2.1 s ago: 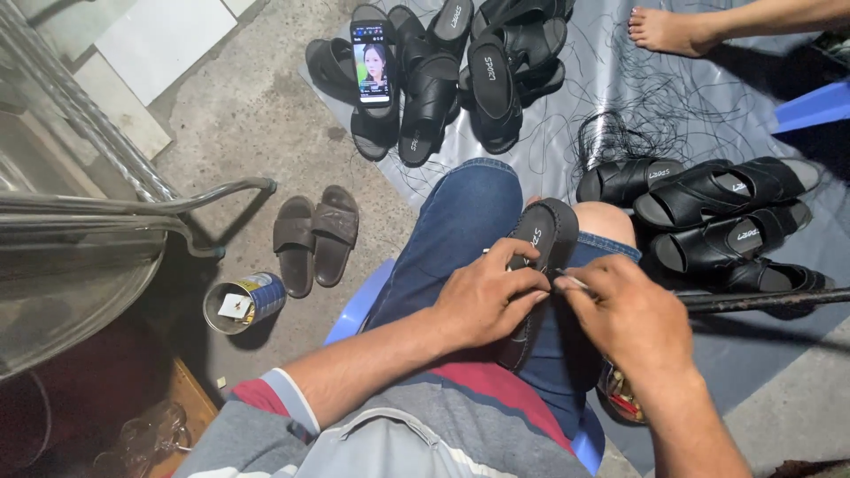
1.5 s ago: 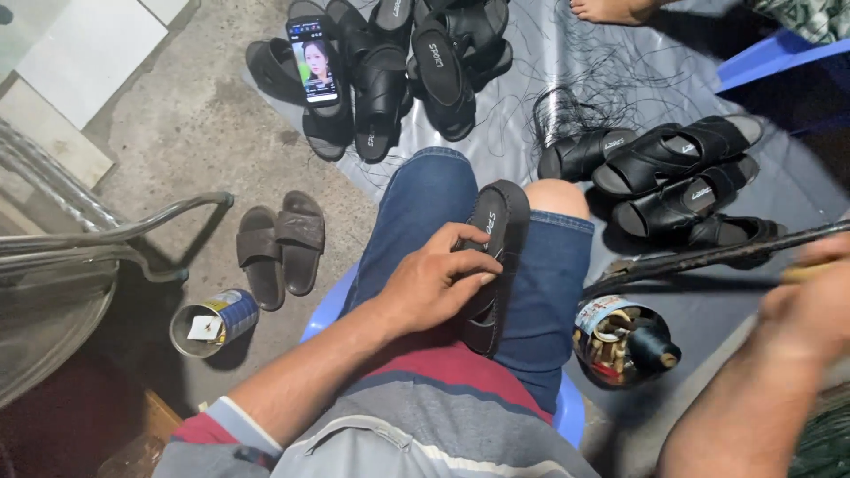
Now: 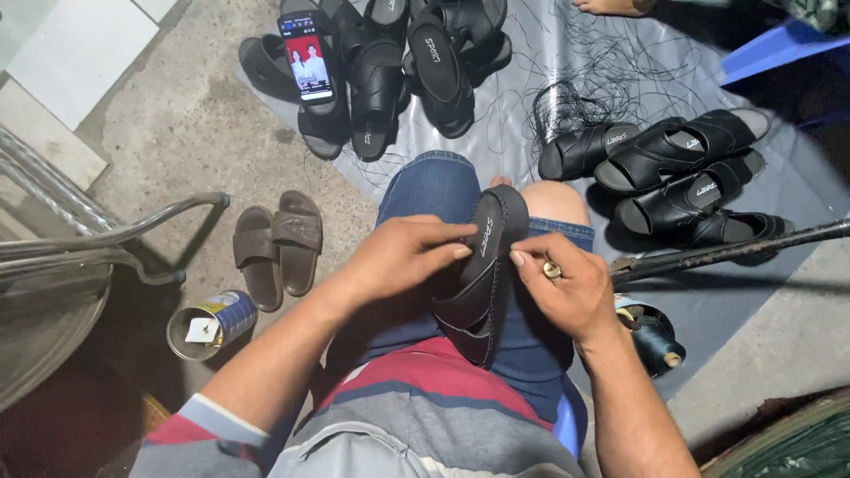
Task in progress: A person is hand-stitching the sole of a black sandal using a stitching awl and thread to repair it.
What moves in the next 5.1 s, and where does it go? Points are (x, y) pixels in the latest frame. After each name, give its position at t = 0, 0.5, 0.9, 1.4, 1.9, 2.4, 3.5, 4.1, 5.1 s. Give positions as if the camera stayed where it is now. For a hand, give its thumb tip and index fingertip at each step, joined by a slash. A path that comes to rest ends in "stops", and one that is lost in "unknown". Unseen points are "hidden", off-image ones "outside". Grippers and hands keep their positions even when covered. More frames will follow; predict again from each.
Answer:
black sandal: (483, 275) (494, 301) (501, 296) (498, 282) (499, 281) (500, 279) (496, 265) (496, 281) (505, 285)
brass-handled stitching awl: (549, 268) (560, 317) (579, 338) (554, 279) (548, 273) (551, 271) hidden hidden hidden
black stitching thread: (502, 252) (502, 260) (503, 267) (503, 275) (502, 272) (504, 270) (512, 267) (503, 277) hidden
left hand: (463, 250)/(471, 239) (482, 306)/(480, 243) (498, 301)/(497, 265) (501, 286)/(503, 272) (503, 283)/(502, 267) (504, 281)/(503, 270) (507, 279)/(512, 267) (500, 291)/(504, 278) (495, 276)/(507, 257)
right hand: (519, 256)/(514, 250) (533, 316)/(535, 315) (556, 339)/(549, 310) (557, 293)/(527, 265) (557, 281)/(523, 257) (555, 282)/(523, 257) (550, 275)/(521, 257) (537, 301)/(521, 269) (534, 295)/(527, 271)

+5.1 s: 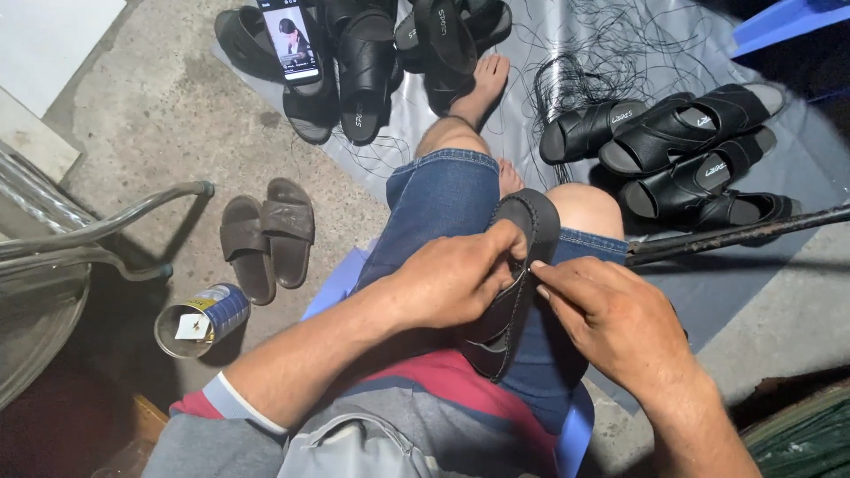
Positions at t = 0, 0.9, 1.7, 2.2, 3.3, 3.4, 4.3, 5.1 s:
brass-handled stitching awl: hidden (581, 303) (580, 312) (665, 316) (595, 288) (596, 292) hidden hidden
left hand: (501, 276)/(514, 255) (527, 288)/(539, 280) (503, 310)/(516, 302) (500, 302)/(516, 285) (500, 279)/(511, 259) (498, 280)/(511, 259) (417, 241)/(421, 216) (517, 284)/(515, 275)
right hand: (544, 296)/(536, 270) (557, 300)/(559, 260) (551, 309)/(549, 311) (679, 288)/(683, 259) (560, 260)/(558, 257) (561, 266)/(560, 262) (585, 313)/(564, 271) (572, 295)/(539, 262)

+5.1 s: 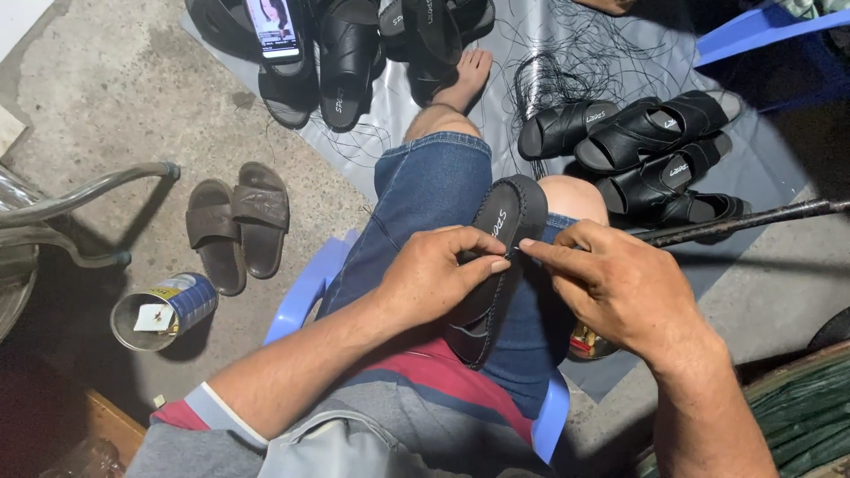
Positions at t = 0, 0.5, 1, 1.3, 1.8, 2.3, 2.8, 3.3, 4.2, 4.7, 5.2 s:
black sandal: (495, 271) (497, 271) (494, 269) (492, 268) (487, 275) (495, 274) (493, 274) (493, 293) (484, 283) (483, 278) (499, 291)
brass-handled stitching awl: hidden hidden hidden hidden hidden hidden (599, 274) (569, 274) outside (570, 263) (581, 259)
left hand: (505, 264)/(502, 256) (505, 262)/(507, 255) (507, 262)/(511, 256) (503, 261)/(509, 254) (489, 266)/(494, 269) (491, 258)/(520, 234) (492, 243)/(533, 229) (491, 264)/(526, 223) (427, 242)/(445, 214) (465, 265)/(478, 243) (442, 280)/(460, 305)
right hand: (557, 275)/(526, 243) (552, 276)/(526, 245) (550, 272)/(523, 244) (535, 271)/(523, 245) (528, 280)/(517, 249) (532, 278)/(523, 248) (556, 287)/(564, 242) (535, 263)/(534, 273) outside (537, 257)/(535, 243) (546, 243)/(539, 233)

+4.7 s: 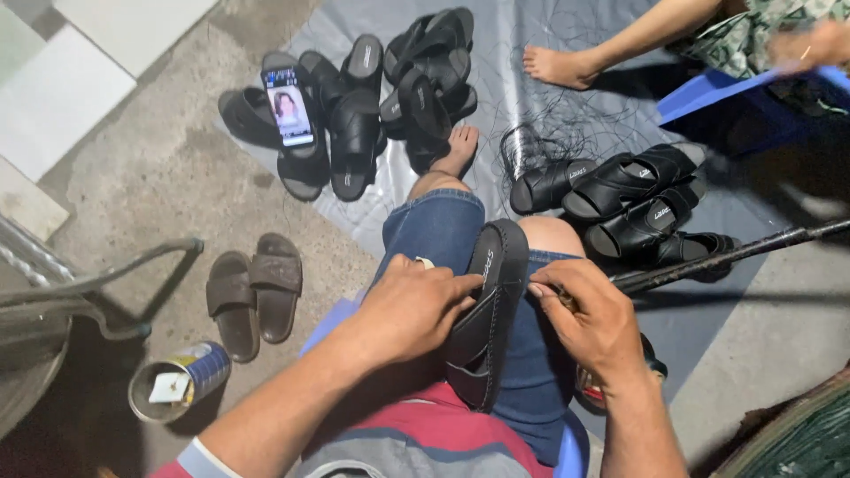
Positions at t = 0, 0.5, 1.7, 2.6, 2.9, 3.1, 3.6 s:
black sandal: (486, 315) (496, 311) (525, 326) (507, 310) (505, 319) (496, 332) (489, 309)
brass-handled stitching awl: (563, 296) (571, 292) (594, 321) (568, 353) (561, 369) (555, 383) (545, 348)
black stitching thread: (510, 283) (515, 279) (530, 299) hidden hidden hidden hidden
left hand: (469, 303)/(479, 285) (447, 304)/(465, 326) (530, 331)/(527, 277) (502, 325)/(515, 285) (496, 333)/(511, 296) (489, 345)/(505, 311) (485, 305)/(496, 271)
right hand: (533, 293)/(529, 280) (539, 279)/(532, 271) (569, 306)/(561, 300) (547, 333)/(539, 329) (536, 350)/(530, 344) (531, 365)/(525, 358) (521, 324)/(515, 319)

